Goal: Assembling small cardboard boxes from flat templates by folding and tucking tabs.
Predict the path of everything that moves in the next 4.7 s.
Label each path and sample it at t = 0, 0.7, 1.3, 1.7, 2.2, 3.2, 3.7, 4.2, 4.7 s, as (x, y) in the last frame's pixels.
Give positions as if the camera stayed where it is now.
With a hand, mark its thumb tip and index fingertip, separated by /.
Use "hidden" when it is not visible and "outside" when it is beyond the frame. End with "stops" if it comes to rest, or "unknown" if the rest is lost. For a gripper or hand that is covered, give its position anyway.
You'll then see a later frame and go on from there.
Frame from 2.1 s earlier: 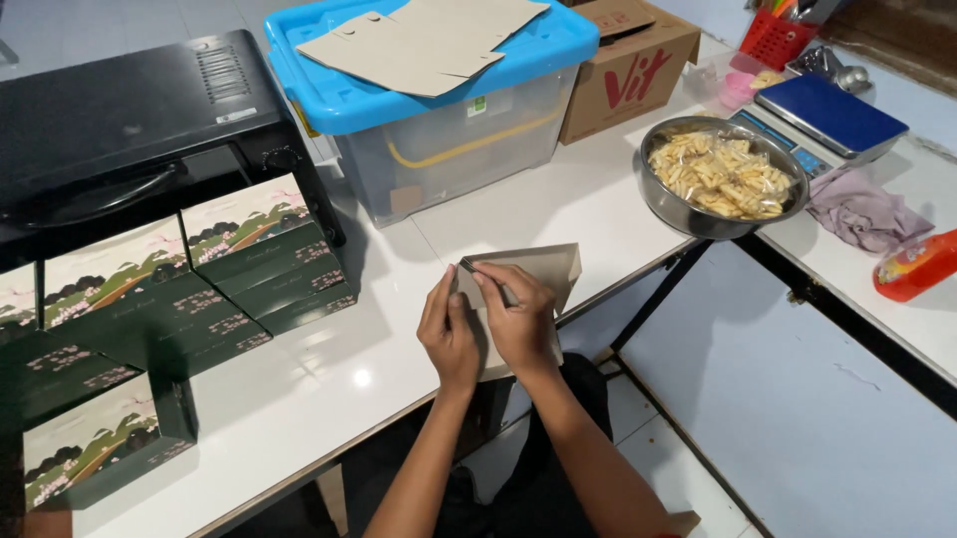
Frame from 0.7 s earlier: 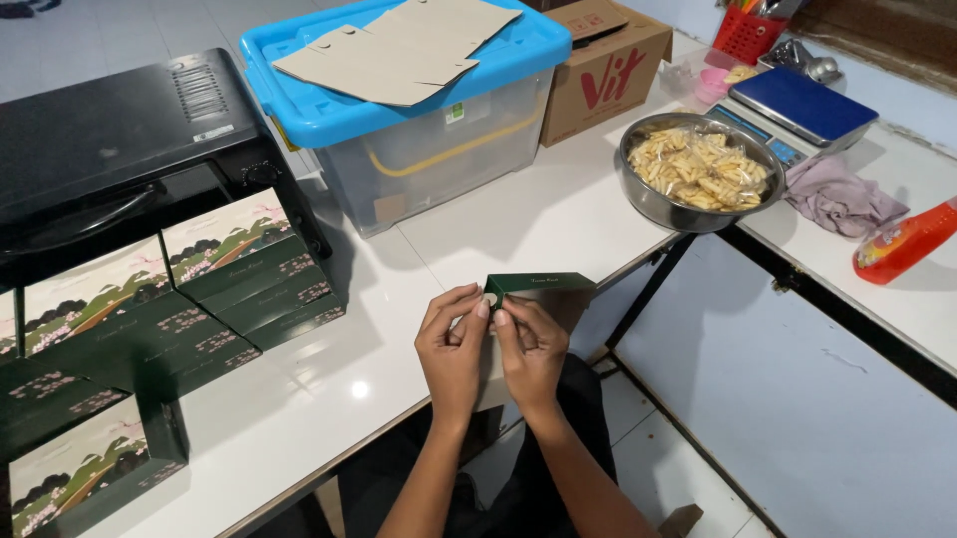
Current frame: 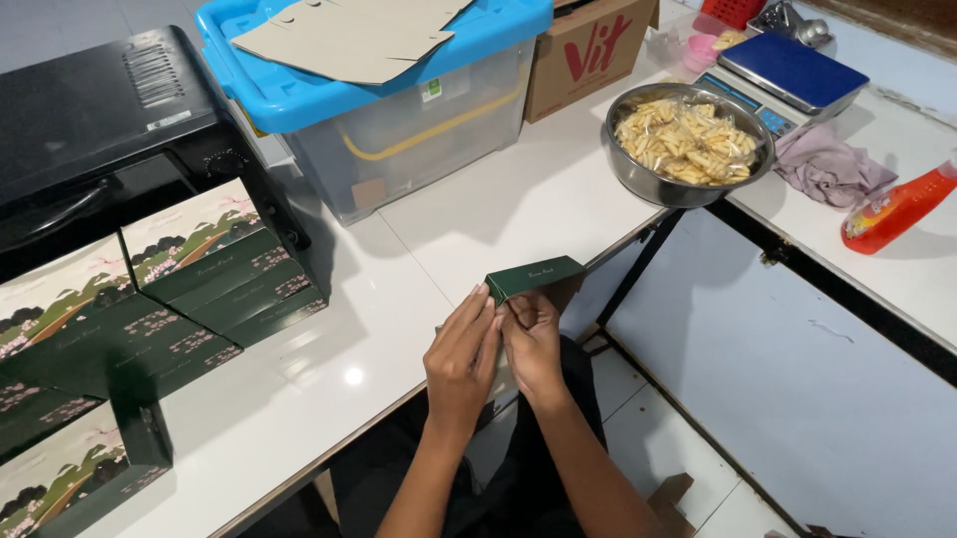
green cardboard box with landscape print: (523, 306) (438, 315) (459, 297) (452, 297) (449, 305) (450, 302) (450, 305) (447, 302) (458, 306)
left hand: (502, 318)/(496, 302) (410, 250)/(406, 244) (480, 289)/(482, 280) (485, 292)/(487, 283) (494, 298)/(495, 290) (497, 301)/(491, 287) (492, 302)/(493, 294) (491, 305)/(493, 275) (408, 307)/(382, 271)
right hand: (499, 310)/(503, 307) (509, 336)/(540, 305) (489, 311)/(513, 269) (504, 308)/(504, 281) (512, 301)/(510, 292) (503, 306)/(507, 300) (495, 307)/(517, 284) (478, 321)/(505, 253) (511, 291)/(504, 277)

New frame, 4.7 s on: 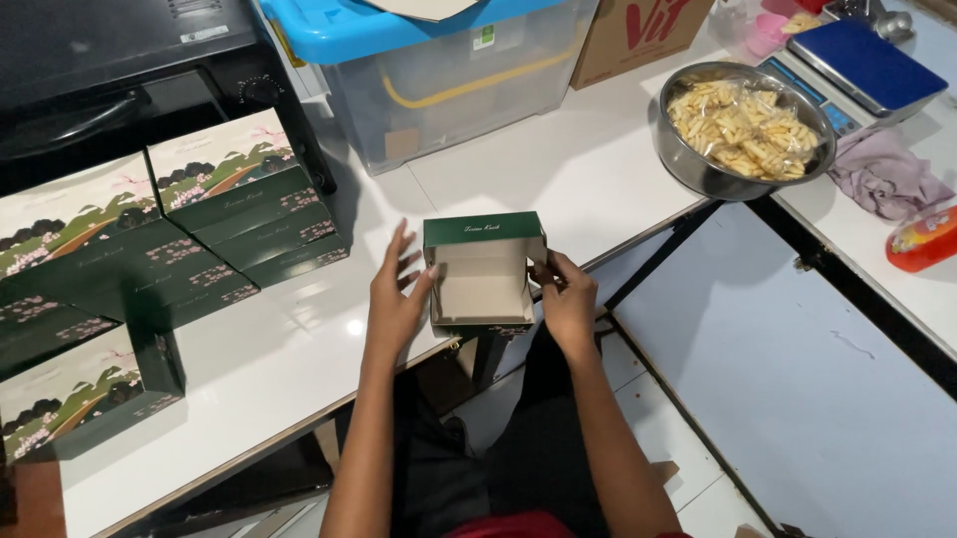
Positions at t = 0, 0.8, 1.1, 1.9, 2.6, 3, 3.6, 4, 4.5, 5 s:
green cardboard box with landscape print: (483, 273) (476, 271) (487, 294) (470, 293) (476, 277) (480, 278) (484, 283) (482, 289) (475, 290) (474, 281)
left hand: (435, 269)/(411, 229) (416, 273)/(421, 251) (429, 320)/(433, 260) (452, 320)/(430, 259) (457, 321)/(416, 253) (459, 338)/(418, 259) (457, 342)/(421, 262) (459, 340)/(433, 269) (446, 312)/(435, 260) (433, 320)/(421, 278)
right hand: (538, 265)/(533, 249) (521, 295)/(531, 257) (517, 314)/(538, 246) (522, 309)/(516, 270) (523, 277)/(502, 230) (515, 240)/(499, 235) (507, 253)/(503, 245) (528, 330)/(519, 257) (507, 337)/(507, 283) (510, 295)/(507, 261)

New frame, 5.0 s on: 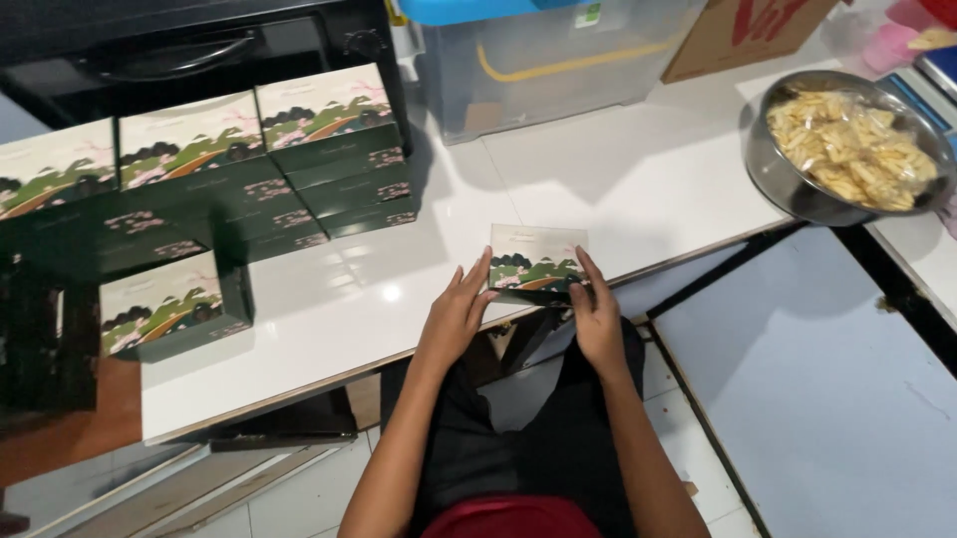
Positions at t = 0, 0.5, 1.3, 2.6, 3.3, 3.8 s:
green cardboard box with landscape print: (537, 263) (369, 281) (288, 274) (274, 274) stops
left hand: (495, 294)/(490, 250) (370, 376)/(365, 361) (332, 366)/(332, 345) (175, 342)/(104, 330) (157, 353)/(85, 352) (452, 303)/(447, 272)
right hand: (575, 282)/(577, 248) (388, 306)/(417, 232) (330, 318)/(332, 271) (304, 282)/(289, 261) (391, 288)/(389, 255) (556, 299)/(555, 274)

